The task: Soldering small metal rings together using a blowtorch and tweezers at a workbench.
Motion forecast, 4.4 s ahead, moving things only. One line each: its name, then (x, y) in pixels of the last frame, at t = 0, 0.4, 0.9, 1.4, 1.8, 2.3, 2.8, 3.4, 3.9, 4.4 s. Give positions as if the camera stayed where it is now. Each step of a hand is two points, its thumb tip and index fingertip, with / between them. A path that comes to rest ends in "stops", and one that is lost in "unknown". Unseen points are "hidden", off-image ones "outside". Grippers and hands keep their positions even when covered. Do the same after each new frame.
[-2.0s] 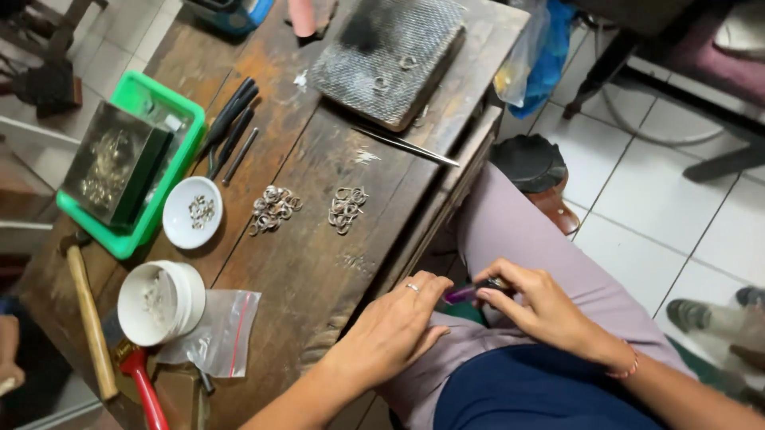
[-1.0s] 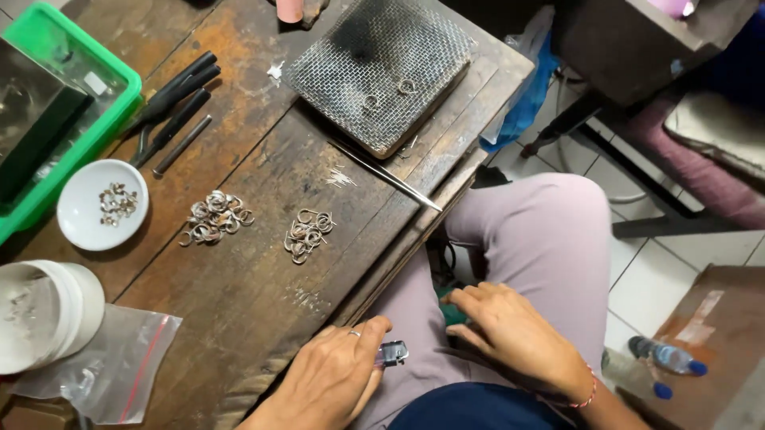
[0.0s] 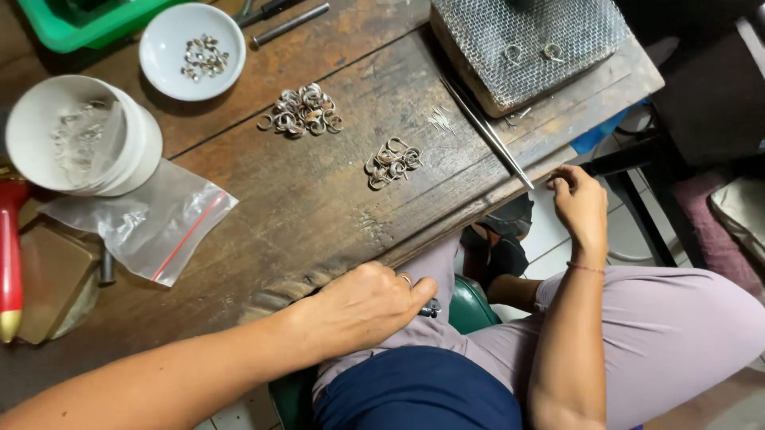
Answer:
purple lighter: (428, 308) (424, 301) (426, 309) (429, 317) (435, 311) (475, 319) (521, 293) (505, 283) (534, 291) (227, 229)
black blowtorch with hose: hidden hidden hidden (646, 247) (748, 278) outside outside outside (615, 173) (626, 166)
left hand: (400, 293)/(407, 300) (401, 285)/(401, 293) (403, 296)/(406, 299) (409, 300)/(414, 302) (419, 304)/(422, 295) (484, 336)/(468, 309) (523, 313)/(517, 288) (509, 297)/(502, 274) (525, 305)/(517, 276) (235, 231)/(234, 207)
right hand: (557, 185)/(549, 174) (532, 162)/(526, 156) (524, 161)/(519, 158) (552, 250)/(563, 252) (675, 313)/(623, 291) (745, 323)/(721, 291) outside (742, 312)/outside (671, 158)/(652, 176) (666, 117)/(659, 137)

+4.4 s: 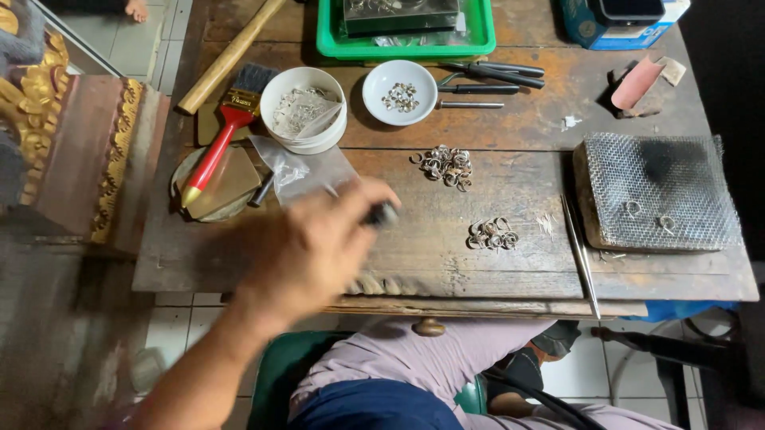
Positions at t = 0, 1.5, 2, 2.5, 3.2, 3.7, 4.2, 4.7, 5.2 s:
purple lighter: (375, 216) (258, 83) outside (706, 429) (687, 344) (746, 349) (702, 382) (410, 240) (386, 217)
black blowtorch with hose: (681, 350) hidden hidden hidden outside outside outside outside outside
left hand: (375, 220)/(391, 205) (317, 92)/(326, 84) outside outside/(726, 428) (708, 317)/(716, 377) outside/(745, 375) (719, 345)/(710, 414) (441, 263)/(426, 243) (420, 221)/(403, 211)

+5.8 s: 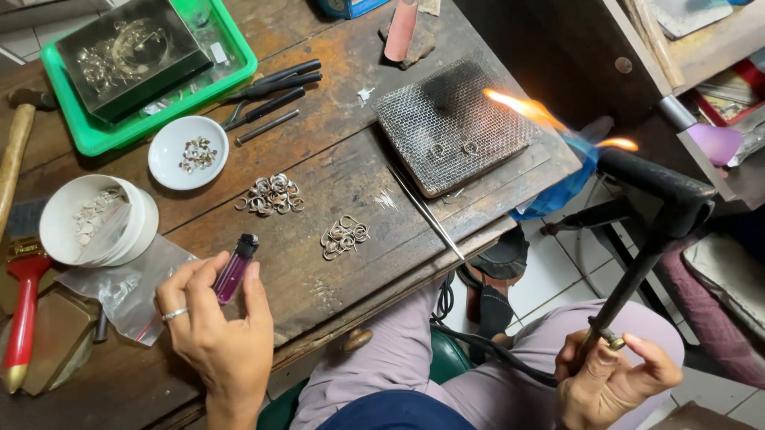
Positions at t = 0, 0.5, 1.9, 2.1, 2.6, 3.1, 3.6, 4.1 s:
black blowtorch with hose: (643, 265) (621, 269) (409, 223) (383, 222) (400, 207) (449, 234) (416, 202) (364, 230)
left hand: (252, 261)/(227, 257) (534, 367)/(524, 325) (390, 314)/(376, 249) (360, 306)/(339, 258) (373, 296)/(351, 262) (393, 327)/(373, 292) (385, 295)/(374, 266) (312, 338)/(293, 313)
right hand: (611, 341)/(632, 344) (575, 382)/(610, 354) (401, 288)/(402, 287) (409, 290)/(411, 289) (395, 332)/(378, 312) (409, 375)/(402, 367) (417, 367)/(401, 350) (436, 305)/(468, 294)

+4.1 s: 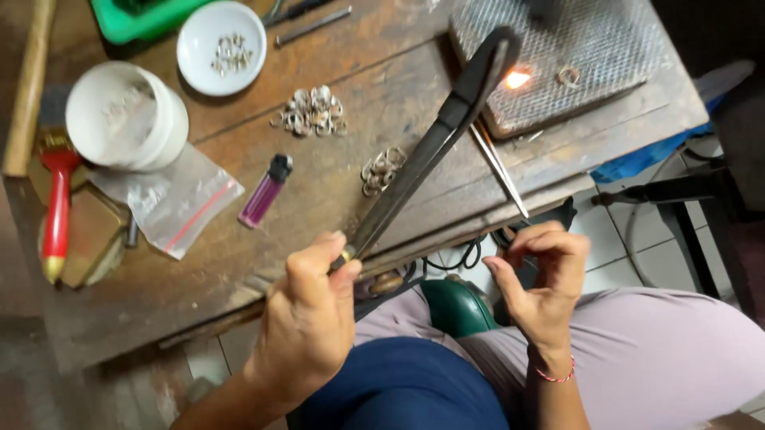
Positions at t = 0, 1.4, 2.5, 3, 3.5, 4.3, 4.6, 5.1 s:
black blowtorch with hose: (424, 155) (414, 139) (425, 119) (416, 115) (430, 127) (428, 138) (422, 134) (417, 125)
steel tweezers: (498, 167) (643, 155) (644, 111) (651, 120) (634, 114) (633, 123) stops
left hand: (351, 269)/(332, 239) (331, 223)/(317, 192) (329, 210)/(322, 179) (327, 209)/(319, 183) (332, 213)/(324, 192) (331, 217)/(325, 198) (325, 215)/(318, 196) (319, 209)/(305, 192)
right hand: (489, 255)/(531, 248) (607, 138)/(598, 125) (623, 94)/(641, 102) (631, 108)/(653, 114) (612, 103)/(646, 114) (609, 105)/(635, 123) stops

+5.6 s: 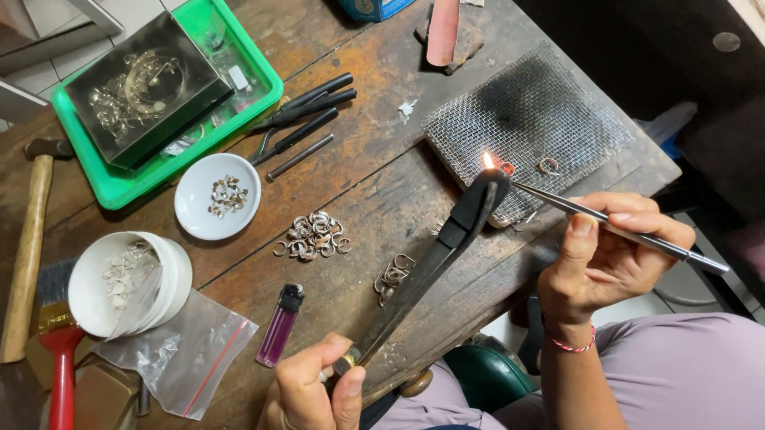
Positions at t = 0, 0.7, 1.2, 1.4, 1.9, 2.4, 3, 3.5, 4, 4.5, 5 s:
black blowtorch with hose: (430, 265) (426, 256) (428, 266) (435, 271) (430, 268) (435, 268) (429, 268) (428, 268) (428, 269) (419, 259) (411, 260)
steel tweezers: (619, 226) (620, 226) (620, 227) (624, 229) (621, 227) (622, 230) (621, 229) (619, 228) (620, 230) (622, 233) (535, 269)
left hand: (351, 367)/(333, 344) (345, 369)/(330, 348) (348, 372)/(327, 350) (348, 374)/(327, 353) (350, 373)/(328, 351) (348, 376)/(326, 353) (348, 373)/(326, 354) (348, 374)/(325, 355) (348, 373)/(325, 355) (339, 377)/(313, 357) (330, 376)/(307, 356)
right hand: (591, 213)/(622, 226) (591, 214)/(623, 227) (591, 214)/(621, 227) (591, 214)/(621, 228) (590, 215)/(620, 228) (591, 216)/(620, 229) (591, 216)/(620, 228) (590, 215)/(620, 229) (590, 216)/(620, 229) (595, 220)/(626, 234) (504, 257)/(524, 264)

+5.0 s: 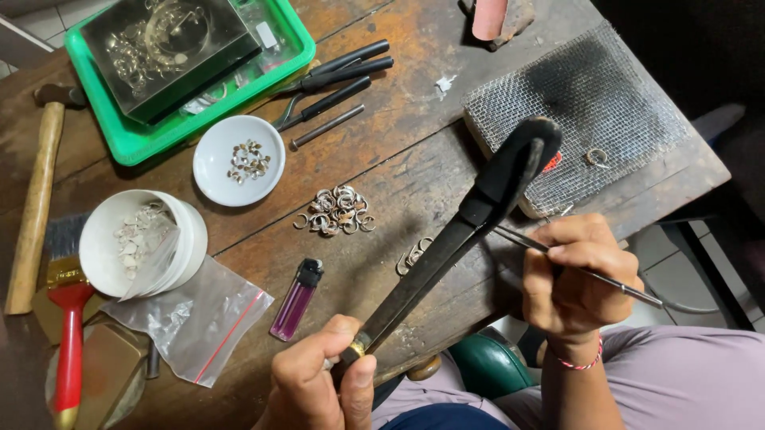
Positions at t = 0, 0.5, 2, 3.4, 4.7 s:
black blowtorch with hose: (448, 245) (408, 242) (420, 248) (417, 234) (461, 244)
steel tweezers: (577, 265) (721, 253) (681, 206) (763, 203) (666, 212)
small metal ring: (555, 159) (555, 159) (557, 150) (640, 115) (640, 115)
small metal ring: (596, 156) (596, 156) (596, 156) (598, 151) (551, 147)
left hand: (357, 357)/(333, 334) (334, 357)/(310, 334) (352, 357)/(337, 334) (356, 351)/(320, 331) (378, 344)/(357, 324)
right hand: (543, 250)/(566, 258) (684, 234)/(716, 256) (645, 187)/(682, 200) (709, 190)/outside (625, 194)/(669, 209)

